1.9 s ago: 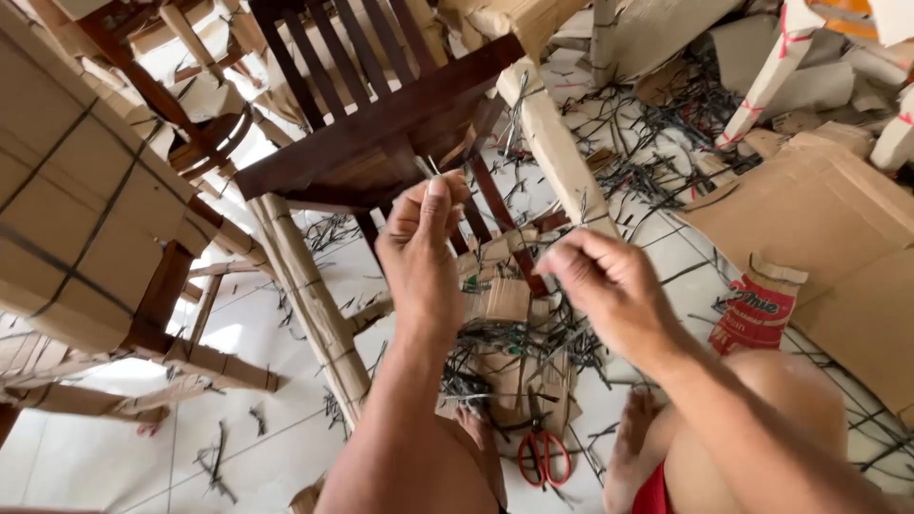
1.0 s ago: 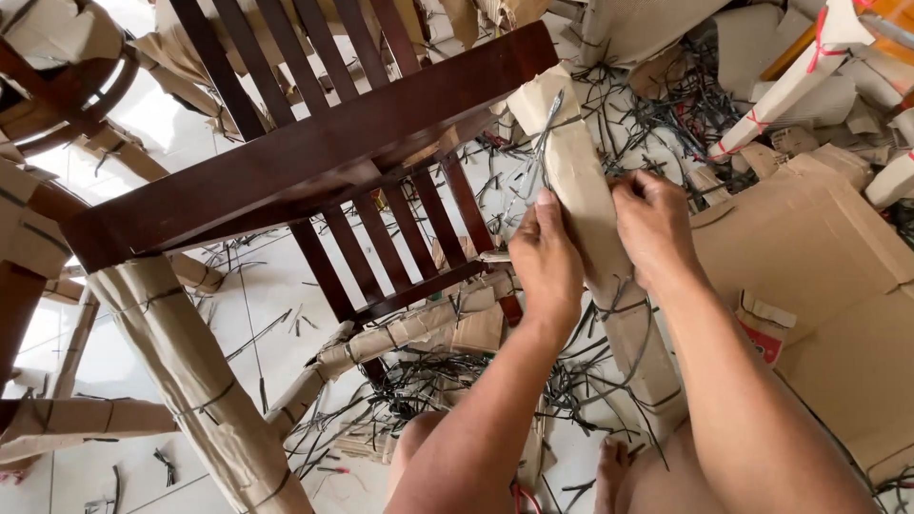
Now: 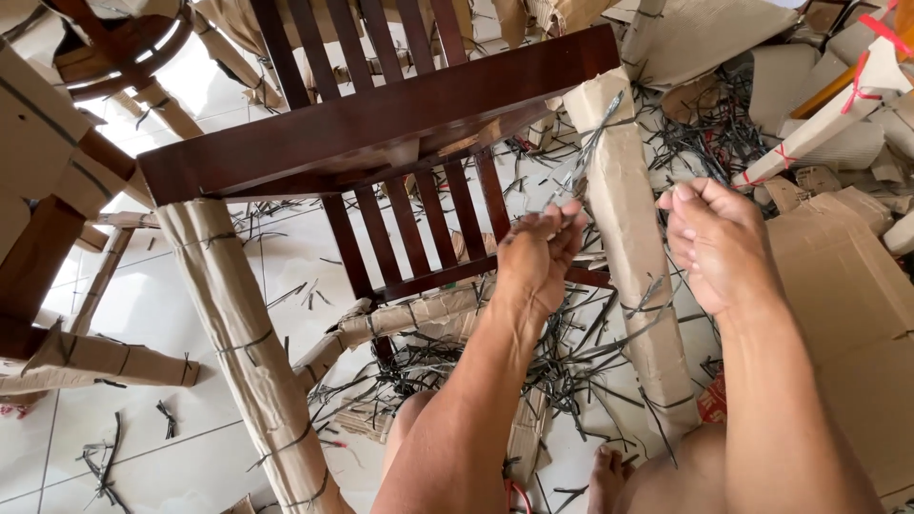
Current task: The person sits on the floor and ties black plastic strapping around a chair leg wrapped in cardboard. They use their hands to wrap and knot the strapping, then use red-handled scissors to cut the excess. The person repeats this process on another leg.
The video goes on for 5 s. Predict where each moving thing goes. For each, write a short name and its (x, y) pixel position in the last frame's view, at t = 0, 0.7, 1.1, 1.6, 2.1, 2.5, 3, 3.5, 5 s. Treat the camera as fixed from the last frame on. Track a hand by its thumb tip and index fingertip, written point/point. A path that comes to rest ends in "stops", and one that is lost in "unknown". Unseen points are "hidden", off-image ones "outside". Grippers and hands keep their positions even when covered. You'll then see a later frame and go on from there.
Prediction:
black plastic strap: (578, 211) (578, 222) (610, 209) (620, 213) (628, 219) (627, 224) (637, 216) (623, 194) (623, 204)
left hand: (555, 214)/(557, 207) (578, 200)/(575, 208) (597, 218)/(594, 229) (626, 222)/(626, 230) (631, 227)/(634, 224) (617, 228)/(629, 216) (625, 225)/(622, 222) (590, 210)/(595, 219) (605, 216)/(608, 213)
right hand: (674, 194)/(667, 206) (559, 280)/(548, 268) (543, 304)/(531, 302) (628, 206)/(622, 211) (637, 198)/(635, 208) (662, 200)/(644, 223) (662, 217)/(650, 231) (646, 199)/(638, 165) (653, 187)/(637, 193)

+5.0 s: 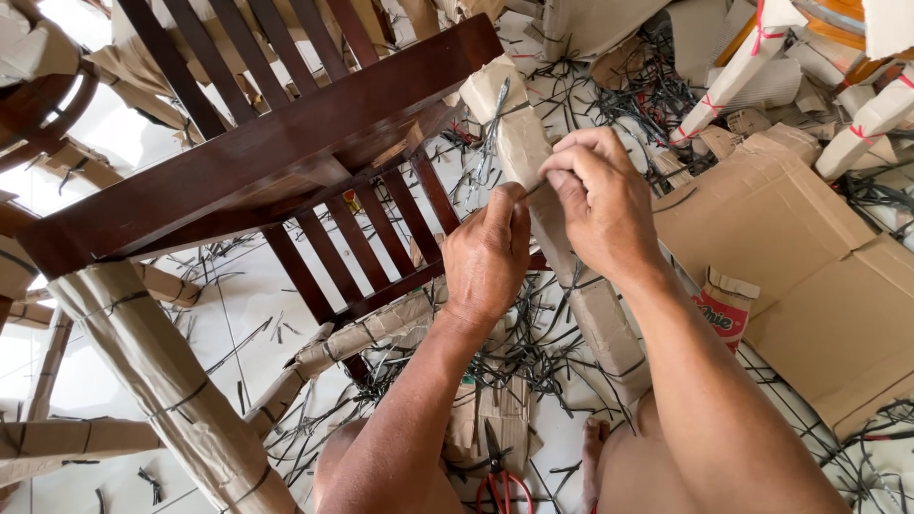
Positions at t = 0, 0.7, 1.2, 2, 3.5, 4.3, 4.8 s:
black plastic strap: (534, 188) (541, 182) (535, 172) (534, 182) (538, 191) (538, 179) (507, 200)
left hand: (520, 203)/(522, 199) (526, 197)/(522, 198) (507, 189)/(506, 203) (520, 198)/(517, 215) (524, 207)/(521, 222) (498, 209)/(500, 217) (509, 212)/(526, 213)
right hand: (558, 166)/(544, 175) (561, 188)/(553, 187) (570, 168)/(559, 142) (553, 170)/(551, 166) (551, 176)/(554, 180) (587, 153)/(587, 177) (513, 174)/(516, 207)

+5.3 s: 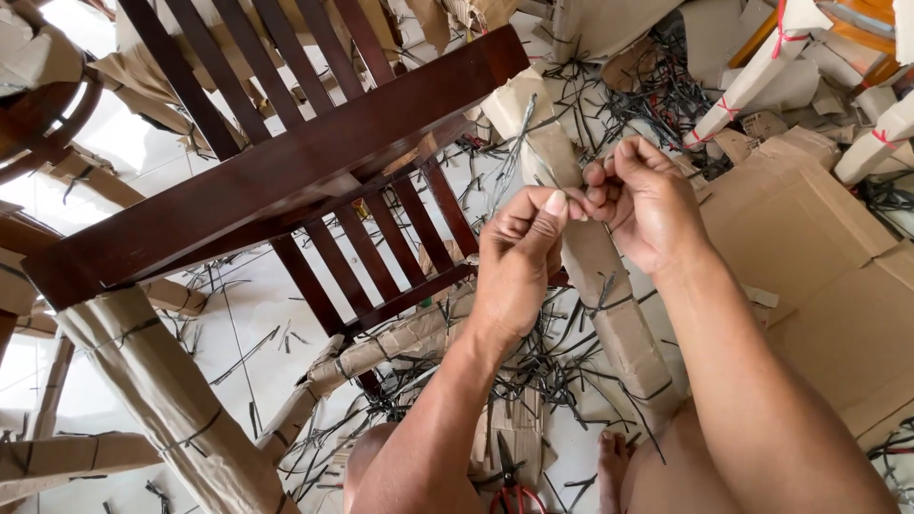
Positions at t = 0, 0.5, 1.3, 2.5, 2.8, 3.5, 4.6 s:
black plastic strap: (583, 204) (532, 205) (562, 200) (577, 188) (584, 193) (600, 190) (602, 197)
left hand: (556, 193)/(576, 212) (517, 193)/(534, 214) (526, 228)/(528, 233) (577, 166)/(589, 181) (565, 208)/(548, 186) (572, 211)/(577, 220) (594, 204)/(601, 201)
right hand: (622, 140)/(613, 167) (557, 208)/(549, 239) (647, 187)/(623, 218) (599, 157)/(600, 166) (642, 160)/(637, 180) (633, 177)/(620, 200) (607, 205)/(629, 142)

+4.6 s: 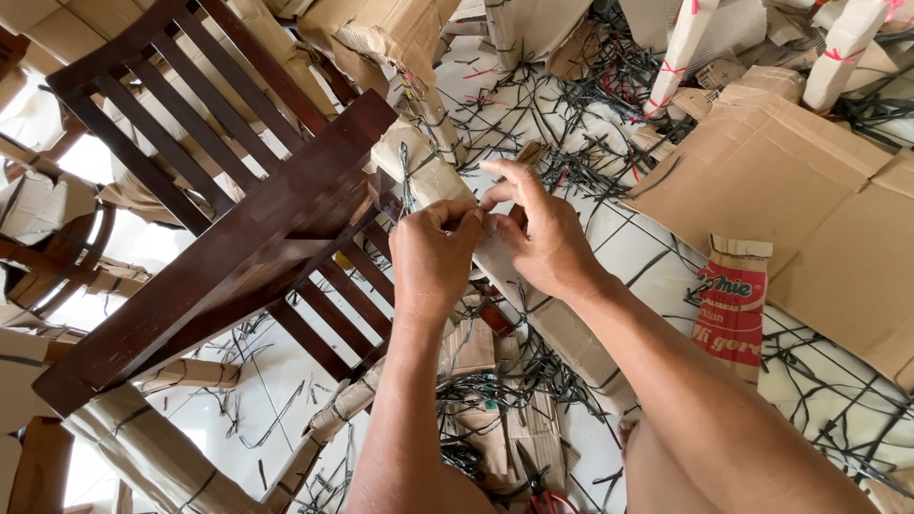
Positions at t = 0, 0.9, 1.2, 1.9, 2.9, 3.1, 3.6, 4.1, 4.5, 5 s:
black plastic strap: (484, 211) (481, 209) (482, 210) (487, 213) (477, 214) (474, 218) (458, 230) hidden hidden hidden
left hand: (475, 221)/(486, 215) (466, 219)/(477, 203) (467, 218)/(476, 206) (469, 226)/(460, 191) (440, 241)/(430, 209) (434, 253)/(425, 227) (421, 286)/(429, 269) (395, 363)/(403, 396) (344, 363)/(348, 397) (294, 352)/(291, 389)
right hand: (497, 216)/(487, 160) (495, 215)/(487, 207) (496, 214)/(489, 207) (507, 218)/(495, 206) (524, 208)/(523, 199) (520, 207)/(518, 201) (540, 214)/(536, 211) (495, 348)/(511, 380) (525, 499)/(544, 486) outside/(545, 476)

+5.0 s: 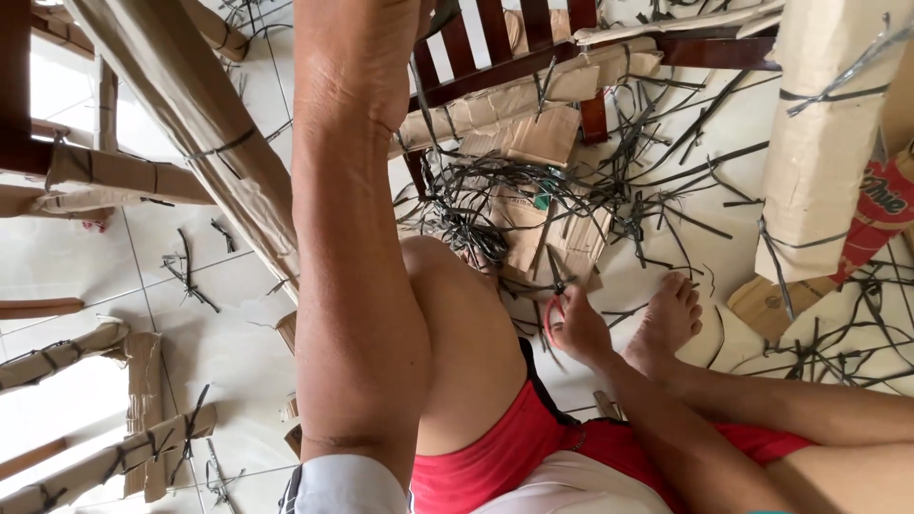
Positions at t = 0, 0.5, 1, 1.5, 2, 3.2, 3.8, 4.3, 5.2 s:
red-handled scissors: (556, 297) (601, 329) (862, 156) outside outside outside outside outside outside
left hand: (433, 1)/(421, 62) outside outside outside outside outside outside outside outside
right hand: (554, 328)/(566, 295) (587, 311)/(581, 327) (828, 174)/(831, 130) (880, 75)/outside outside outside outside (913, 25)/outside outside

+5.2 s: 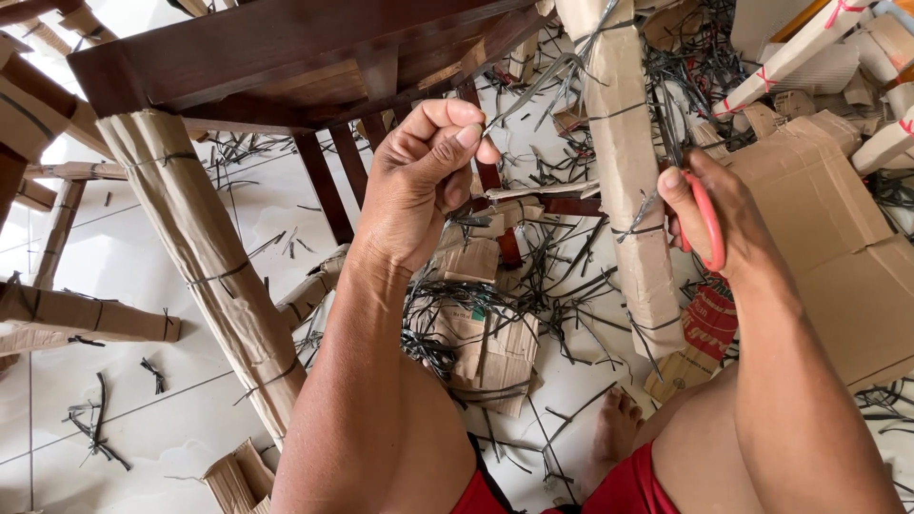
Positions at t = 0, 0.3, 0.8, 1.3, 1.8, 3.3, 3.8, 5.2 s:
red-handled scissors: (685, 183) (692, 192) (691, 191) (677, 173) (682, 178) (515, 384) hidden (568, 376)
black plastic strap: (520, 100) (510, 99) (509, 100) (514, 103) (515, 102) (545, 240) (583, 256) (607, 275)
left hand: (475, 131)/(476, 121) (465, 130)/(466, 122) (464, 129)/(462, 122) (471, 135)/(472, 127) (473, 135)/(474, 127) (525, 229)/(560, 219) (574, 259)/(588, 251) (602, 278)/(602, 277)
right hand: (672, 173)/(680, 201) (677, 183)/(677, 215) (665, 183)/(680, 215) (657, 161)/(683, 199) (674, 173)/(679, 201) (517, 393)/(522, 382) (530, 377)/(529, 390) (674, 266)/(675, 291)

